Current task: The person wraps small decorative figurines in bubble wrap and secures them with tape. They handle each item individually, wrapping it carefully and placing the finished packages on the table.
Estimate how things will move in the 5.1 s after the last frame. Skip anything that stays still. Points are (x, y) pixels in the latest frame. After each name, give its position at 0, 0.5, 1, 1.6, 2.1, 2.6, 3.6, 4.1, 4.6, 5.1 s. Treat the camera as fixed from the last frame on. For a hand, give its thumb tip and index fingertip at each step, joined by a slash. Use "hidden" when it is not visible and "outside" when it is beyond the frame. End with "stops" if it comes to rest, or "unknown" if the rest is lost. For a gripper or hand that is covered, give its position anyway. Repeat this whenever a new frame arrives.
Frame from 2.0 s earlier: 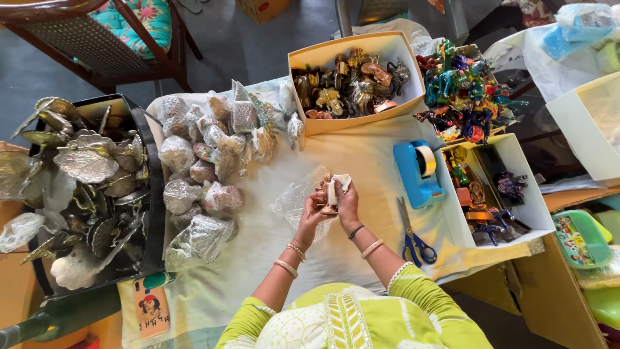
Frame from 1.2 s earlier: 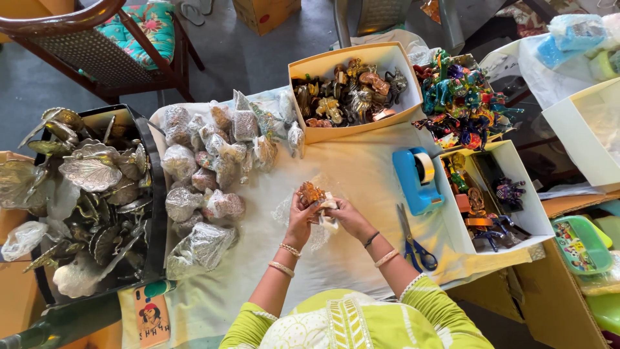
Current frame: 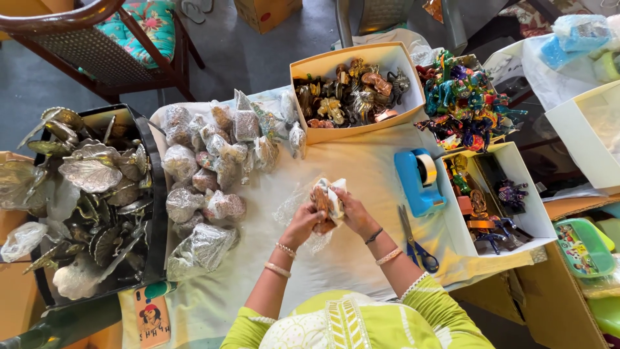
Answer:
copper figurine: (322, 204) (335, 216) (313, 192) (309, 189) (303, 193) (319, 199) (300, 202) (304, 208) (307, 207) (299, 209)
white wiping cloth: (334, 197) (336, 190) (320, 210) (336, 199) (376, 189) stops
left hand: (323, 214)/(326, 218) (339, 222)/(342, 220) (299, 193)/(318, 196) (312, 191)/(317, 193) (305, 198)/(309, 195) (318, 208)/(315, 197) (307, 232)/(291, 205) (306, 234)/(295, 209) (307, 231)/(309, 214) (306, 234)/(308, 215)
right hand: (337, 187)/(324, 189) (343, 190)/(334, 188) (322, 224)/(313, 209) (338, 201)/(333, 193) (374, 198)/(376, 187) (316, 221)/(326, 192) (321, 211)/(304, 198) (323, 224)/(311, 216) (320, 186)/(329, 165) (314, 211)/(312, 210)

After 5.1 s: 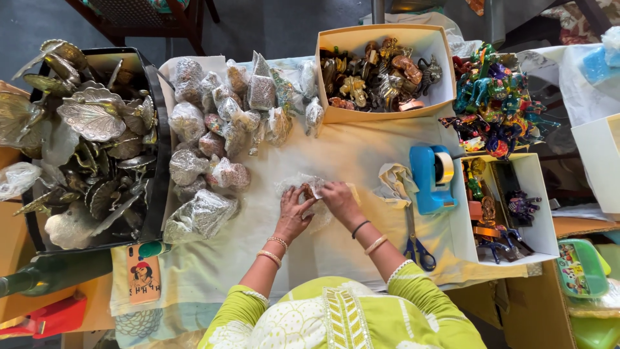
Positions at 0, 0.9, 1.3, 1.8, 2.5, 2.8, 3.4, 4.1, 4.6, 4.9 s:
clear bubble wrap sheet: (312, 194) (323, 195) (319, 195) (315, 201) (323, 193) (320, 193) (318, 195) (316, 193) (320, 186) (319, 181)
left hand: (312, 217)/(316, 198) (308, 181)/(308, 180) (312, 202)/(315, 185) (299, 202)/(296, 189) (313, 189)/(316, 184) (319, 201)/(316, 184) (308, 202)/(318, 188) (302, 209)/(311, 196) (316, 189)/(318, 186) (321, 186)/(321, 178)
right hand: (324, 196)/(322, 194) (326, 201)/(320, 193) (320, 200)/(321, 195) (325, 193)/(309, 186) (323, 195)/(316, 190) (322, 192)/(316, 181) (326, 191)/(318, 183) (324, 191)/(322, 188) (326, 191)/(324, 188) (319, 195)/(324, 183)

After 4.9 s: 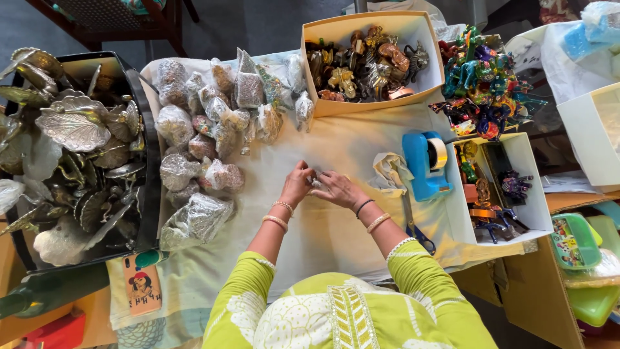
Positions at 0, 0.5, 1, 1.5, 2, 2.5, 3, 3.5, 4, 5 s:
left hand: (314, 183)/(313, 175) (310, 175)/(311, 170) (317, 188)/(316, 181) (315, 189)/(318, 176) (315, 188)/(316, 177) (311, 193)/(323, 181) stops
right hand: (313, 192)/(318, 180) (317, 181)/(318, 173) (322, 173)/(324, 167) (324, 183)/(324, 176) (324, 176)/(331, 169) (336, 162)/(333, 164) (335, 185)/(342, 185) (330, 180)/(339, 168) (338, 190)/(340, 181) (329, 198)/(335, 197)

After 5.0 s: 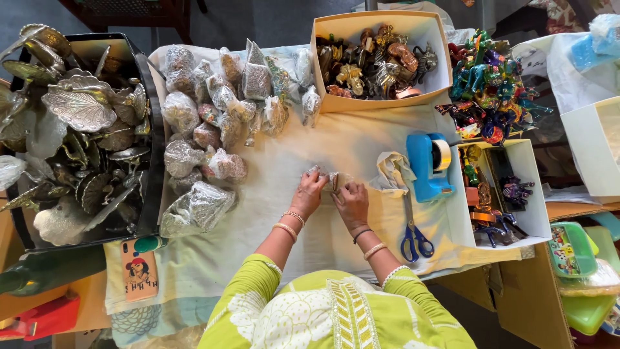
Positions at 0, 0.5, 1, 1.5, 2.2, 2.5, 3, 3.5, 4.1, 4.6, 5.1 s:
left hand: (316, 188)/(328, 177) (316, 188)/(329, 177) (318, 187)/(328, 177) (317, 187)/(328, 177) (317, 187)/(328, 177) (317, 186)/(328, 177) (328, 190)/(327, 180) stops
right hand: (333, 195)/(339, 193) (338, 185)/(337, 177) (338, 179)/(334, 179) (330, 197)/(339, 192) (332, 192)/(340, 190) (350, 176)/(356, 178) (337, 186)/(339, 185) (331, 188)/(328, 182) (329, 181)/(337, 170) (340, 179)/(340, 171) (334, 175)/(334, 169)

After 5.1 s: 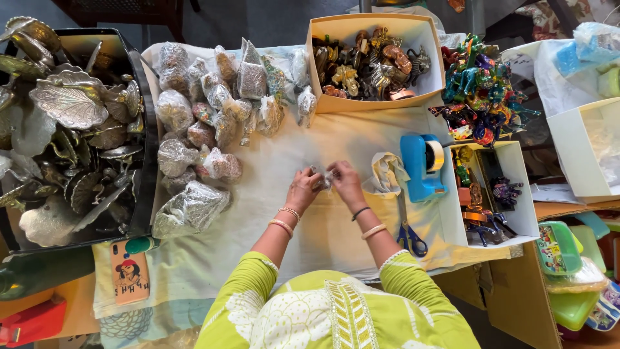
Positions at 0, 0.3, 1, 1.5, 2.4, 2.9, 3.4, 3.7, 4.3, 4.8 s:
left hand: (323, 187)/(320, 181) (323, 186)/(321, 179) (323, 185)/(321, 177) (321, 184)/(320, 176) (310, 179)/(311, 170) (315, 193)/(320, 175) (313, 201)/(322, 182) (313, 201)/(323, 183) (318, 203)/(329, 185) (315, 201)/(328, 184)
right hand: (330, 176)/(330, 169) (331, 197)/(337, 191) (332, 193)/(333, 190) (327, 187)/(331, 176) (322, 179)/(322, 173) (318, 177)/(321, 173) (322, 184)/(323, 172) (331, 185)/(338, 166) (449, 191)/(453, 187) (447, 181)/(449, 181)

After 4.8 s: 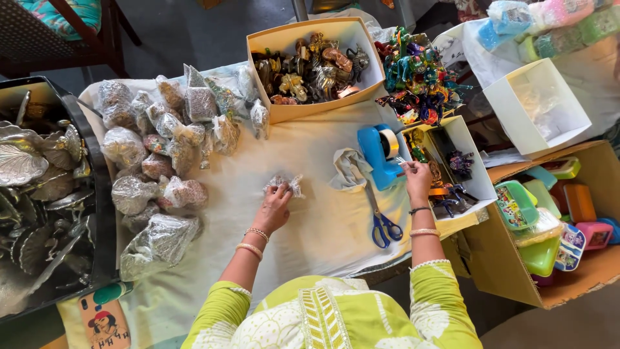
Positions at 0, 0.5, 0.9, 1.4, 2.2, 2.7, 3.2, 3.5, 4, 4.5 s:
strip of clear tape: (400, 161) (406, 179) (395, 183) (296, 178) (280, 179) (278, 180) (280, 182) hidden hidden hidden
left hand: (284, 210)/(292, 190) (283, 211)/(291, 192) (283, 211)/(289, 192) (283, 213)/(289, 193) (282, 212)/(288, 194) (280, 211)/(287, 194) (280, 213)/(287, 194) (279, 211)/(285, 194) (287, 195)/(282, 180) (288, 195)/(283, 187)
right hand: (402, 163)/(405, 163) (404, 181)/(409, 180) (395, 182)/(396, 183) (300, 175)/(303, 172) (286, 181)/(280, 174) (283, 179)/(282, 179) (287, 185)/(284, 179) (290, 178)/(288, 173) (291, 201)/(298, 190) (295, 195)/(297, 189)

